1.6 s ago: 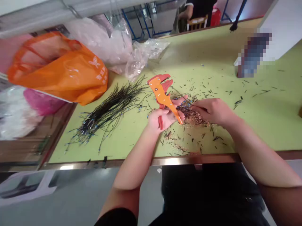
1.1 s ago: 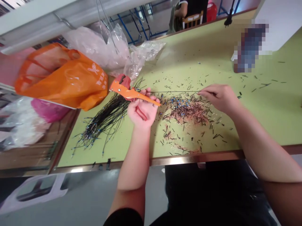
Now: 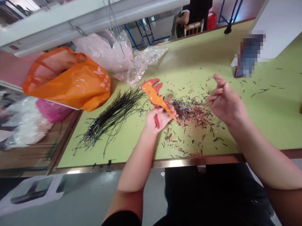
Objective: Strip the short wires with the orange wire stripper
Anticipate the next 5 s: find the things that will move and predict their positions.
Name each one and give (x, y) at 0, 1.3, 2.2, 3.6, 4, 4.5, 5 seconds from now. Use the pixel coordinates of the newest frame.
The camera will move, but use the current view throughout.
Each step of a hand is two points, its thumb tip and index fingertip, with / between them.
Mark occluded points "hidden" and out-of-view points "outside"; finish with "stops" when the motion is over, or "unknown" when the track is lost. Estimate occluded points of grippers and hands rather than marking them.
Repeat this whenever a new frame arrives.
orange wire stripper: (156, 98) (181, 111) (181, 110) (179, 109) (179, 109) (181, 110) (181, 111)
thin black wire with blue tip: (212, 88) (208, 94) (209, 93) (225, 93) (221, 94) (215, 99) (214, 101)
left hand: (163, 108)/(170, 103) (185, 124)/(189, 126) (186, 120)/(182, 128) (187, 121)/(188, 118) (186, 121)/(189, 117) (187, 123)/(189, 123) (188, 122)/(186, 129)
right hand: (220, 81)/(214, 75) (198, 99)/(202, 100) (196, 100)/(195, 103) (204, 99)/(204, 105) (203, 102)/(205, 109) (191, 111)/(194, 117) (191, 112)/(194, 117)

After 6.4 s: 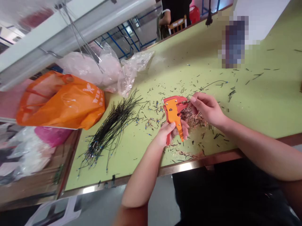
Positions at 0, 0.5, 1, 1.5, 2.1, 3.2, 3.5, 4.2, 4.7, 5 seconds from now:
orange wire stripper: (173, 113) (173, 113) (173, 112) (171, 112) (170, 112) (168, 108) (130, 112) (169, 111) stops
thin black wire with blue tip: (204, 89) (206, 90) (207, 91) (204, 95) (207, 94) (201, 92) (206, 93) (220, 95) (220, 97) (221, 98)
left hand: (175, 123)/(186, 129) (178, 122)/(182, 131) (178, 121)/(180, 131) (175, 123)/(181, 130) (176, 121)/(179, 130) (170, 118)/(175, 128) (140, 111)/(144, 118) (178, 121)/(181, 119) stops
right hand: (190, 99)/(193, 109) (187, 98)/(192, 112) (188, 98)/(190, 112) (188, 97)/(191, 106) (189, 96)/(193, 104) (192, 92)/(193, 101) unknown

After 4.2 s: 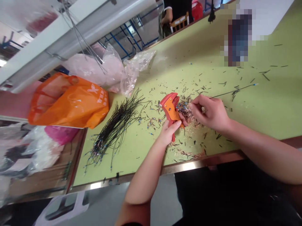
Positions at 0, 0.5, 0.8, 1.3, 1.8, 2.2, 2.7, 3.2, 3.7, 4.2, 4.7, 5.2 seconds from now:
orange wire stripper: (171, 111) (169, 111) (169, 111) (169, 112) (169, 112) (163, 111) (171, 114) (171, 114) (173, 114) (158, 110) (161, 108) (165, 110)
thin black wire with blue tip: (223, 94) (223, 96) (223, 98) (220, 101) (219, 102) (199, 94) (197, 97) (197, 97) (199, 98) (186, 92) hidden hidden
left hand: (180, 121)/(183, 119) (178, 120)/(182, 118) (178, 121)/(182, 118) (180, 120)/(181, 121) (180, 120)/(178, 127) (171, 120)/(178, 124) (175, 125)/(183, 128) (177, 125)/(184, 129) (179, 125)/(181, 132) (166, 118)/(168, 127) (170, 116)/(172, 124) (173, 118)/(174, 126)
right hand: (191, 105)/(194, 110) (189, 110)/(192, 115) (190, 110)/(193, 116) (188, 112)/(192, 118) (187, 114)/(191, 120) (197, 93)/(199, 102) (192, 96)/(195, 105) (191, 97)/(193, 106) (187, 101)/(193, 110) (211, 72)/(208, 69) (230, 52)/(242, 37) (198, 77)/(195, 65)

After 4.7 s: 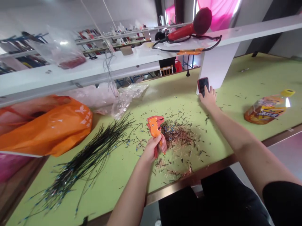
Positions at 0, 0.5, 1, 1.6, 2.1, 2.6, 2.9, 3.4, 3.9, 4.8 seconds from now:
orange wire stripper: (155, 129) (158, 130) (162, 132) (159, 134) (159, 133) (163, 134) stops
left hand: (163, 135)/(162, 143) (165, 137)/(164, 145) (168, 138)/(167, 145) (167, 139)/(166, 147) (167, 139)/(166, 147) (170, 140)/(170, 147) stops
right hand: (199, 93)/(205, 87) (181, 107)/(179, 99) (198, 96)/(203, 90) (198, 95)/(208, 88) (199, 97)/(207, 89) (199, 92)/(205, 83) (201, 100)/(206, 92) (199, 98)/(204, 90) (201, 100)/(207, 94) (202, 101)/(206, 95)

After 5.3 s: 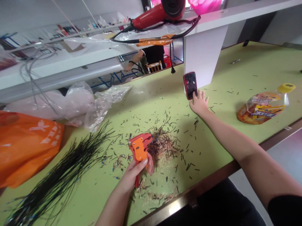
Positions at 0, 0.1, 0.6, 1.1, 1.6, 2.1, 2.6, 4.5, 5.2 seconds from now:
right hand: (190, 100)/(194, 92) (190, 100)/(194, 92) (191, 100)/(195, 92) (190, 101)/(194, 92) (191, 102)/(195, 94) (189, 99)/(193, 90) (192, 102)/(196, 94) (192, 100)/(194, 91) (154, 132)/(147, 126)

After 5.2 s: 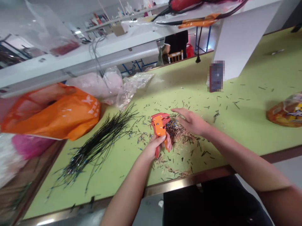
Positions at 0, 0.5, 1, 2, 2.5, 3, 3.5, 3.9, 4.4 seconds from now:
orange wire stripper: (160, 129) (165, 130) (165, 129) (164, 127) (142, 122) (164, 128) (167, 130) (167, 130) (168, 132)
thin black wire with blue tip: hidden (184, 115) (186, 117) (185, 115) (193, 111) (189, 123) (188, 124) (188, 124) (187, 127)
left hand: (167, 136)/(168, 141) (170, 139)/(170, 145) (170, 139)/(171, 145) (167, 137)/(168, 146) (147, 128)/(151, 131) (172, 139)/(172, 138) (173, 141)/(175, 142) (173, 143)/(176, 145) (175, 149)/(176, 147)
right hand: (177, 116)/(170, 111) (177, 120)/(175, 124) (179, 121)/(178, 125) (179, 119)/(176, 123) (190, 110)/(189, 115) (179, 128)/(185, 135) (177, 131)/(179, 138) (177, 132)/(180, 140) (176, 136)/(178, 144)

